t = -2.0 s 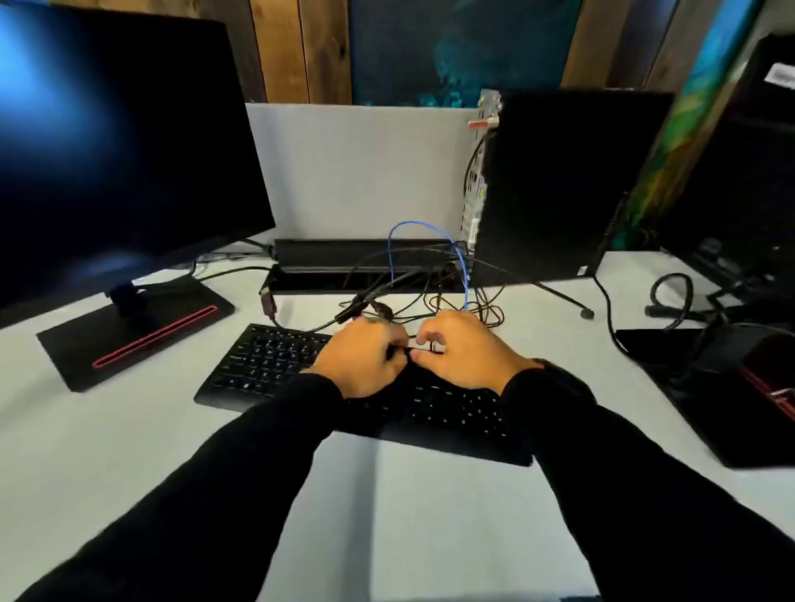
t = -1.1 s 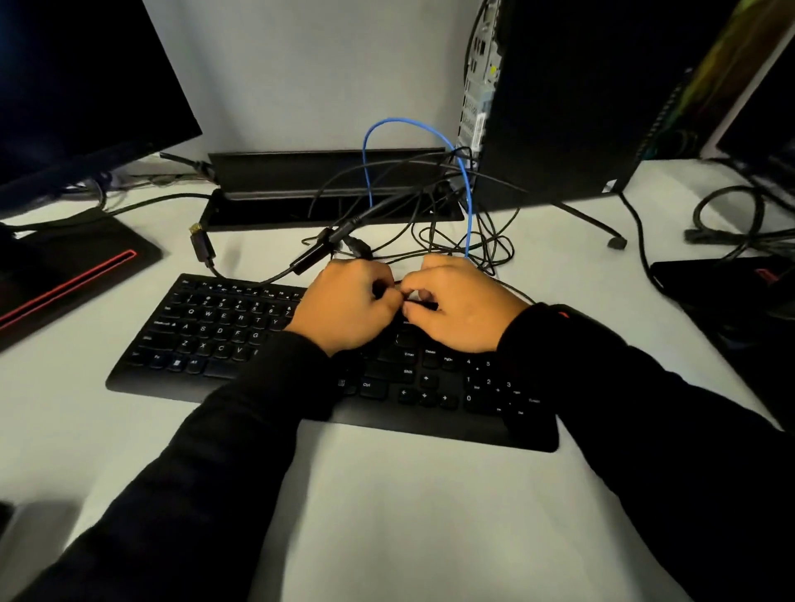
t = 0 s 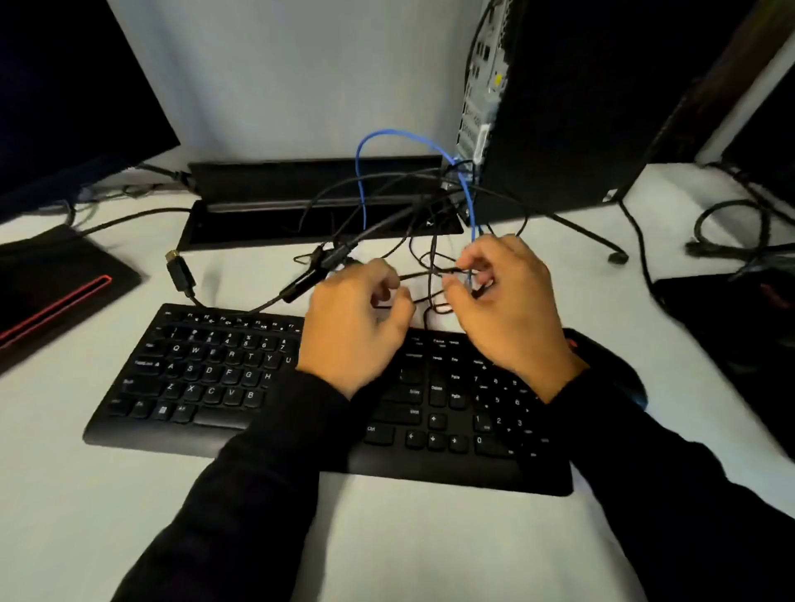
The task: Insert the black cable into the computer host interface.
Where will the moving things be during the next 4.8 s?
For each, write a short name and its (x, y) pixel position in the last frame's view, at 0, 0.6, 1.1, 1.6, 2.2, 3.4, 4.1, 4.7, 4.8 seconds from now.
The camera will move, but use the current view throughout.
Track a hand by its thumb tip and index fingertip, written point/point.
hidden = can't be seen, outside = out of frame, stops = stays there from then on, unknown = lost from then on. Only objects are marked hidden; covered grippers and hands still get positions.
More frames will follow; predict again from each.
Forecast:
thick black HDMI cable: (404, 175) (404, 175) (413, 220) (410, 236) (401, 221) (424, 211) (374, 211) (370, 190) (344, 145)
blue ethernet cable: (429, 143) (422, 154) (398, 257) (376, 277) (350, 252) (429, 202) (411, 219) (435, 190) (421, 140)
black video adapter with lead: (307, 278) (307, 278) (249, 297) (250, 309) (316, 324) stops
left hand: (407, 289)/(403, 289) (444, 220)/(430, 164) (381, 272)/(382, 273) (387, 287)/(373, 278) (382, 295)/(340, 286) (411, 212)/(421, 216) (379, 192)/(328, 219) (425, 187)/(370, 211) (381, 128)/(325, 179)
right hand: (445, 279)/(457, 264) (455, 276)/(454, 279) (457, 266)/(460, 255) (472, 311)/(466, 275) (483, 285)/(480, 269) (444, 278)/(467, 219) (490, 271)/(503, 282) (495, 280)/(507, 295) (499, 279)/(508, 289)

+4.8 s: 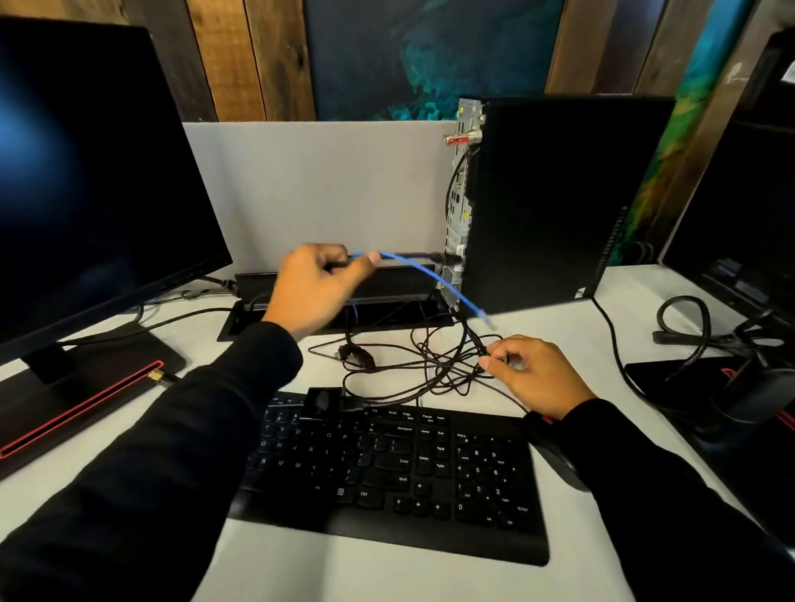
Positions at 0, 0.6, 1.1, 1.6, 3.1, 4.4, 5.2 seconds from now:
thick black HDMI cable: (354, 261) (384, 279) (412, 236) (373, 287) (314, 222) (308, 276) (269, 269)
blue ethernet cable: (404, 261) (412, 262) (388, 305) stops
left hand: (376, 254)/(336, 288) (413, 301)/(362, 294) (434, 238)/(422, 258) (298, 311)/(295, 322) (316, 269)/(320, 278) (290, 330)/(261, 343) (273, 283)/(292, 297)
right hand: (480, 363)/(488, 372) (420, 334)/(414, 291) (441, 285)/(467, 215) (530, 256)/(537, 290) (409, 142)/(438, 175) (421, 190)/(436, 220) (340, 218)/(340, 230)

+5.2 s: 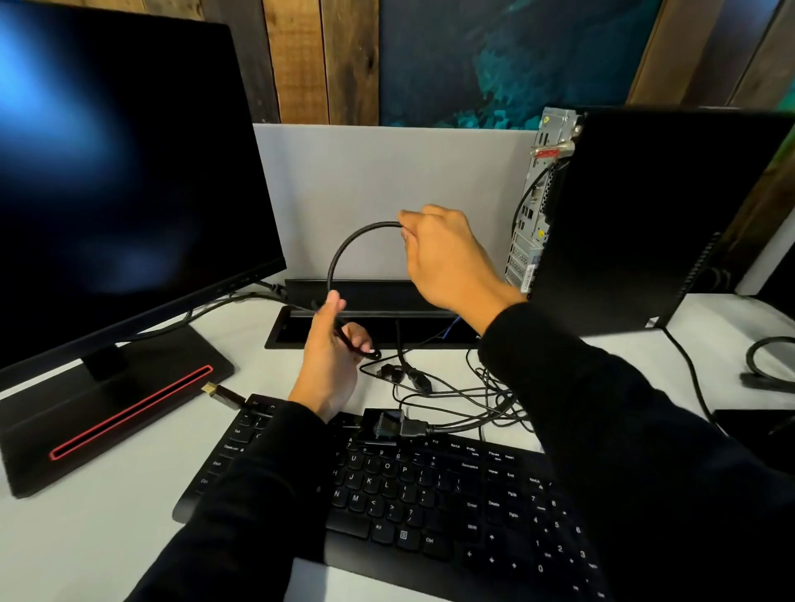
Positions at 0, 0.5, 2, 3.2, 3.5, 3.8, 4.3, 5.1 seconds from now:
thick black HDMI cable: (330, 279) (294, 283) (305, 285) (380, 297) (388, 293) (385, 297) (390, 293) (389, 286)
left hand: (333, 294)/(349, 309) (282, 308)/(303, 337) (295, 301)/(324, 314) (349, 261)/(376, 265) (409, 289)/(420, 296) (410, 301)/(412, 307) (435, 299)/(417, 306) (418, 319)/(420, 332)
right hand: (411, 230)/(408, 242) (474, 296)/(435, 266) (438, 283)/(426, 287) (435, 250)/(440, 301) (435, 263)/(426, 305) (439, 270)/(440, 259) (443, 258)/(442, 270) (394, 267)/(382, 288)

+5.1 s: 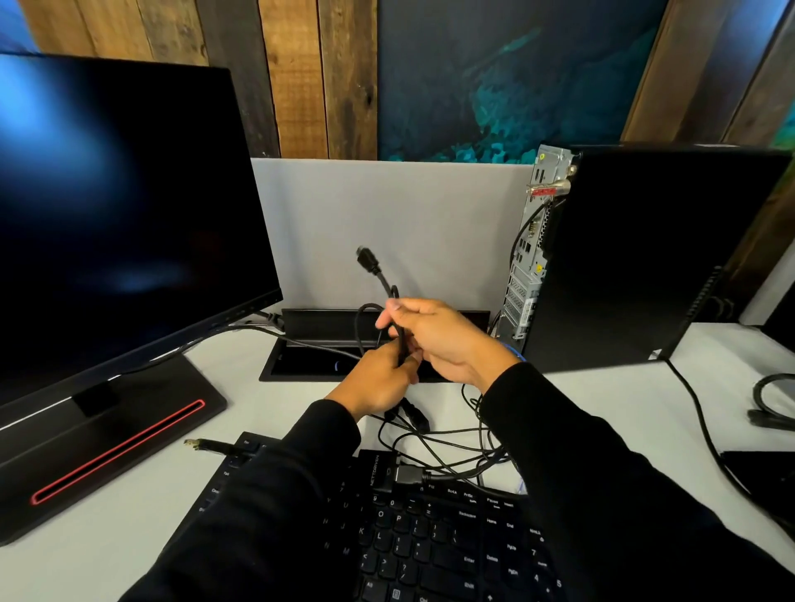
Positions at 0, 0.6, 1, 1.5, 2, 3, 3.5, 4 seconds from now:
thick black HDMI cable: (385, 320) (392, 317) (403, 322) (393, 328) (406, 328) (386, 338) (384, 318) (388, 313)
left hand: (415, 353)/(417, 367) (367, 280)/(384, 295) (395, 342)/(381, 364) (423, 344)/(436, 357) (428, 363)/(381, 365) (386, 297)/(345, 306) (370, 299)/(354, 304) (396, 351)/(376, 367)
right hand: (390, 303)/(377, 324) (377, 323)/(370, 307) (414, 299)/(431, 276) (411, 304)/(414, 281) (416, 363)/(413, 331) (448, 353)/(451, 324) (523, 301)/(534, 323) (553, 262)/(548, 267)

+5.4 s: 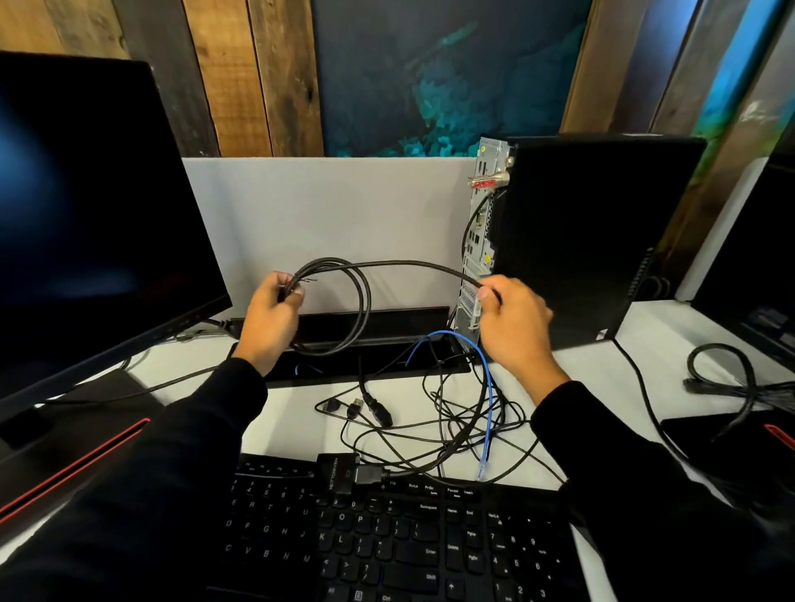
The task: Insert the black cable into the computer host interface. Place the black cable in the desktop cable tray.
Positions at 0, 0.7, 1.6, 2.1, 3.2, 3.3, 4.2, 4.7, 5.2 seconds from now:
thick black HDMI cable: (338, 292) (332, 280) (351, 287) (361, 301) (373, 304) (373, 304) (366, 280) (340, 291) (329, 296)
left hand: (301, 290)/(300, 295) (294, 265)/(299, 290) (346, 253)/(373, 227) (424, 184)/(445, 184) (458, 167)/(455, 176) (458, 164)/(455, 174) (430, 202)/(433, 182) (300, 314)/(312, 300) (288, 313)/(288, 306)
right hand: (488, 287)/(475, 292) (450, 222)/(442, 226) (416, 224)/(398, 213) (428, 180)/(423, 165) (516, 154)/(516, 134) (514, 155)/(516, 135) (509, 160)/(517, 133) (358, 309)/(373, 299) (358, 305)/(353, 304)

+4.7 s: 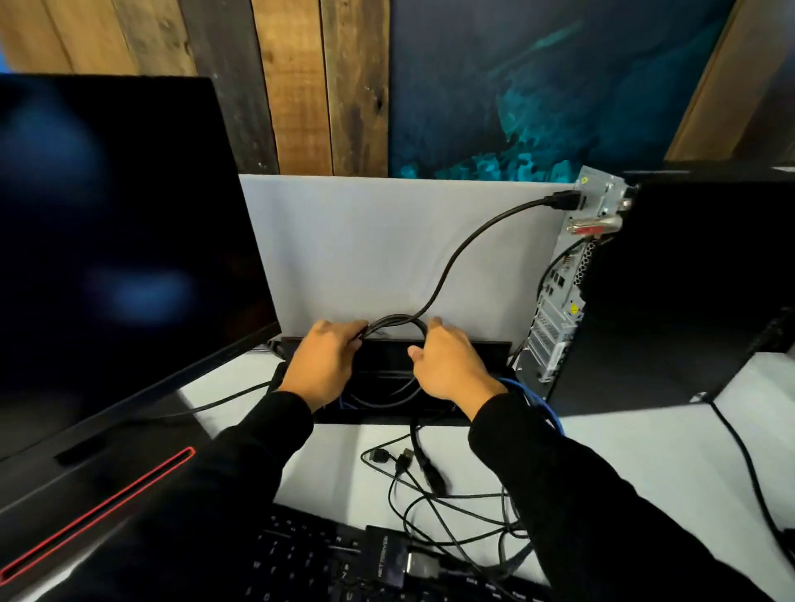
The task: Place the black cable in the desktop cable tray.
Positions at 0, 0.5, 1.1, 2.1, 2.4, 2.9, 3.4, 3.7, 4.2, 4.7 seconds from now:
thick black HDMI cable: (395, 323) (382, 327) (393, 354) (377, 372) (374, 376) (376, 378) (386, 377) (384, 381) (369, 380) (375, 387)
left hand: (351, 343)/(364, 328) (338, 342)/(338, 333) (358, 367)/(361, 349) (346, 376)/(355, 364) (346, 387)/(357, 366) (354, 385)/(351, 384) (383, 388)/(386, 368) (376, 392)/(383, 377) (338, 388)/(353, 376) (340, 394)/(363, 379)
right hand: (414, 346)/(431, 334) (414, 340)/(408, 337) (421, 383)/(431, 398) (395, 395)/(411, 410) (392, 384)/(390, 385) (401, 386)/(395, 395) (390, 358)/(388, 365) (390, 358)/(388, 370) (379, 379)/(382, 380) (383, 373)/(386, 378)

